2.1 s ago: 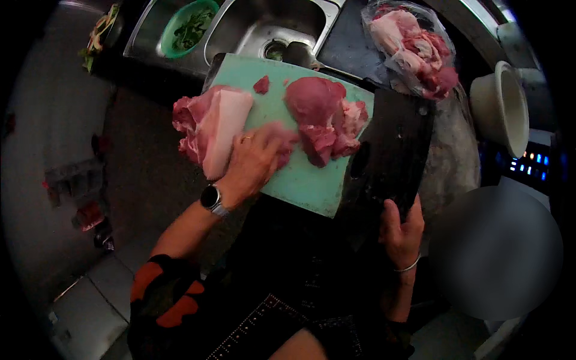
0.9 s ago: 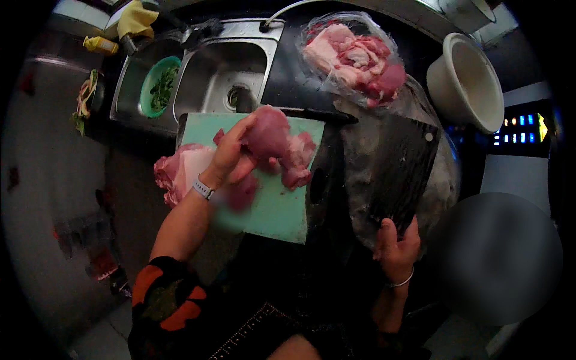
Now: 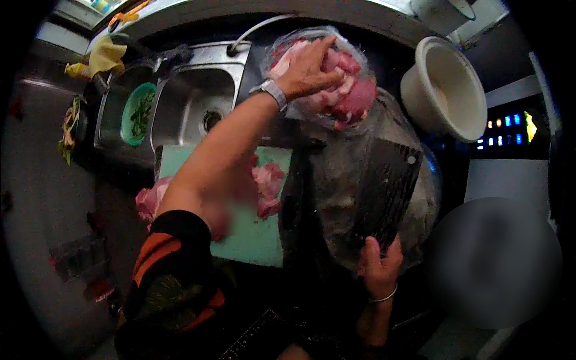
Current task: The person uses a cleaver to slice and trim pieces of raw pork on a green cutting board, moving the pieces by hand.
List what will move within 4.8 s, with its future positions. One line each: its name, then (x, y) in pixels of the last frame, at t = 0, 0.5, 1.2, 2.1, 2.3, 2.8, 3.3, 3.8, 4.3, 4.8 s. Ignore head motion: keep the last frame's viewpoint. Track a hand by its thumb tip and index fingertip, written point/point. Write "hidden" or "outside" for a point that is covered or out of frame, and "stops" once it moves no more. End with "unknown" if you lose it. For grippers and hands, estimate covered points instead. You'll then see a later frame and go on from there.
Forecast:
dark steel cleaver: (387, 191) (365, 184) (347, 193) (390, 189) (375, 186) (298, 201) (268, 216) (275, 210) (276, 212) (280, 205)
rounded lean pork chunk: (329, 59) (318, 62) (318, 62) hidden hidden hidden hidden hidden hidden hidden
broad pork slab with membrane: (230, 194) (243, 175) (208, 166) (348, 70) (335, 75) (320, 74) stops
small lean pork piece: (218, 222) (218, 222) (218, 222) (218, 222) (218, 222) (217, 218) (221, 208) (218, 195) (219, 195) (236, 215)
left hand: (339, 75)/(333, 40) (249, 194)/(243, 157) (197, 156)/(215, 143) (346, 90)/(354, 58) (334, 98)/(340, 64) (216, 229)/(217, 212) (209, 215)/(211, 204) (215, 210)/(205, 194) (222, 207)/(207, 188) (226, 224)/(215, 203)
right hand: (370, 241)/(373, 232) (353, 237)/(354, 226) (339, 245)/(342, 234) (372, 239)/(374, 233) (362, 236)/(365, 226) (308, 246)/(318, 229) (284, 254)/(295, 238) (292, 246)/(302, 237) (293, 248)/(302, 239) (296, 247)/(305, 234)

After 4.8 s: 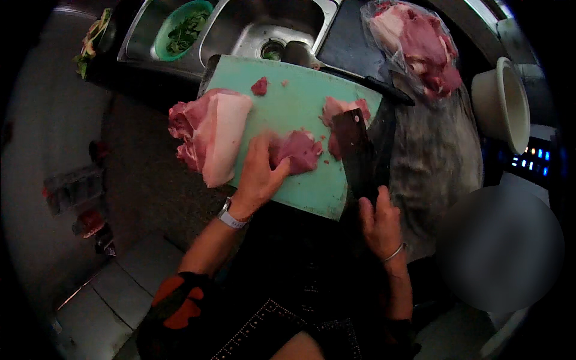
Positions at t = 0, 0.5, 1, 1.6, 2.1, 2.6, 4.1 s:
dark steel cleaver: (355, 150) (319, 158) (316, 155) (349, 123) (339, 148) (339, 153) (294, 121)
small lean pork piece: (295, 152) (308, 155) (309, 153) (295, 153) (303, 160) (305, 154) (308, 161)
left hand: (281, 161)/(275, 132) (301, 160)/(305, 139) (304, 163)/(310, 138) (291, 159)/(280, 134) (296, 169)/(295, 150) (290, 159)/(293, 137) (308, 167)/(314, 153)
right hand: (363, 201)/(374, 188) (350, 207)/(350, 206) (348, 205)/(348, 199) (361, 175)/(370, 165) (352, 197)/(362, 193) (360, 201)/(365, 200) (331, 170)/(329, 159)

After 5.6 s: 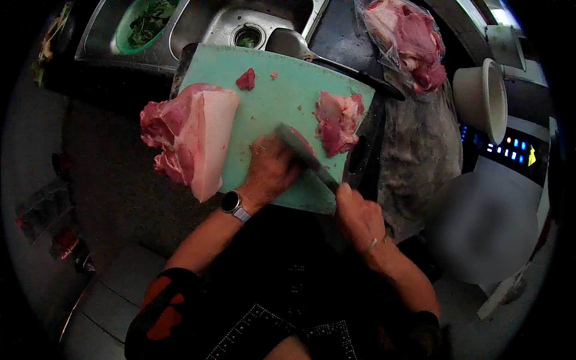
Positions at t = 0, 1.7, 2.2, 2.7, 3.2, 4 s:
dark steel cleaver: (307, 156) (305, 162) (303, 158) (305, 161) (302, 165) (267, 113)
left hand: (299, 166)/(302, 143) (294, 168)/(298, 144) (293, 166)/(296, 146) (295, 166)/(294, 149) (288, 169)/(291, 148) (287, 165)/(293, 147)
right hand: (344, 204)/(343, 199) (335, 205)/(333, 197) (333, 204)/(331, 195) (333, 208)/(333, 199) (335, 212)/(335, 206) (308, 161)/(309, 152)

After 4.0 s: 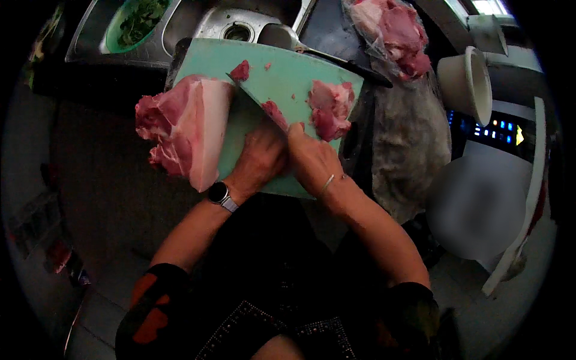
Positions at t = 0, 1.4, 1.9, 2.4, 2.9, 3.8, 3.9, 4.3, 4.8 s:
dark steel cleaver: (258, 104) (303, 102) (320, 121) (302, 148) (299, 147) (285, 135) (298, 151) (287, 128) (282, 129)
small lean pork piece: hidden (282, 156) (284, 137) (291, 143) (291, 142) (287, 146) stops
left hand: (280, 155)/(286, 137) (275, 168)/(285, 146) (275, 156)/(278, 130) (288, 151)/(294, 135) (286, 154)/(291, 135) stops
right hand: (301, 149)/(301, 140) (323, 145)/(332, 137) (337, 172)/(348, 166) (334, 195)/(334, 190) (332, 188)/(331, 185) (325, 180)/(324, 174) (332, 193)/(331, 186) (324, 177)/(323, 170) (318, 175)/(316, 166)

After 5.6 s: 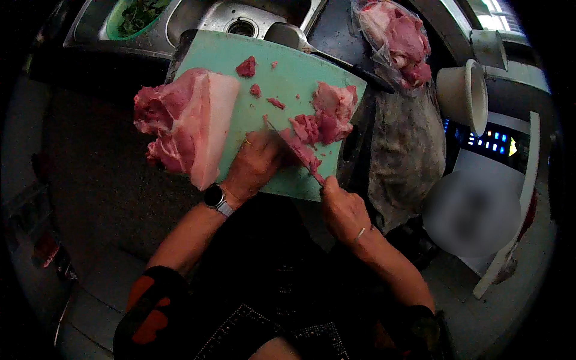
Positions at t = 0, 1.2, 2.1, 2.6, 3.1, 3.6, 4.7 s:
dark steel cleaver: (293, 149) (271, 116) (290, 153) (292, 155) (286, 147) (285, 135) (297, 111)
small lean pork piece: (288, 154) (286, 148) (282, 158) (281, 157) (279, 157) (281, 155) (282, 141)
left hand: (277, 156)/(282, 140) (280, 154)/(284, 137) (267, 161)/(279, 148) (261, 160)/(278, 146) (263, 158)/(276, 145) (264, 156)/(278, 143) (269, 145)/(279, 134)
right hand: (327, 198)/(329, 189) (312, 169)/(312, 159) (326, 200)/(326, 191) (329, 198)/(329, 188) (325, 191)/(324, 182) (321, 186)/(321, 175) (325, 161)/(333, 150)

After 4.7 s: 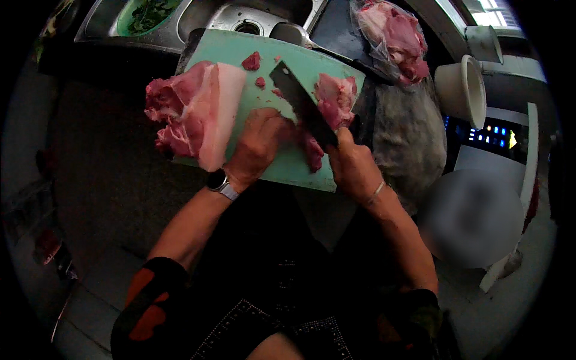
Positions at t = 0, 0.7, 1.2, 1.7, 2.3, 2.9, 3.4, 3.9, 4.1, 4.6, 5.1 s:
dark steel cleaver: (302, 103) (271, 108) (281, 122) (279, 121) (370, 126) (383, 123) (368, 123) (369, 122) (371, 123) (380, 118) (400, 124)
small lean pork piece: (288, 131) (284, 140) (285, 143) (285, 143) hidden hidden hidden hidden hidden hidden hidden
pile of thin pork slices: (312, 148) (312, 148) (312, 148) (312, 148) (298, 132) (270, 112) (271, 110) (274, 116) stops
left hand: (275, 136)/(285, 124) (275, 144)/(284, 133) (274, 145)/(284, 135) (271, 147)/(285, 134) (313, 147)/(320, 131) (311, 128)/(319, 114) (311, 127)/(316, 109) (304, 110)/(305, 97) (311, 111)/(311, 103) (302, 121)/(312, 102) (304, 101)/(308, 91)
right hand: (329, 150)/(337, 141) (310, 159)/(310, 150) (310, 169)/(313, 158) (309, 169)/(310, 158) (371, 177)/(382, 170) (382, 175)/(390, 174) (373, 176)/(384, 172) (374, 176)/(384, 169) (377, 175)/(386, 169) (383, 171)/(392, 167) (396, 170)/(401, 165)

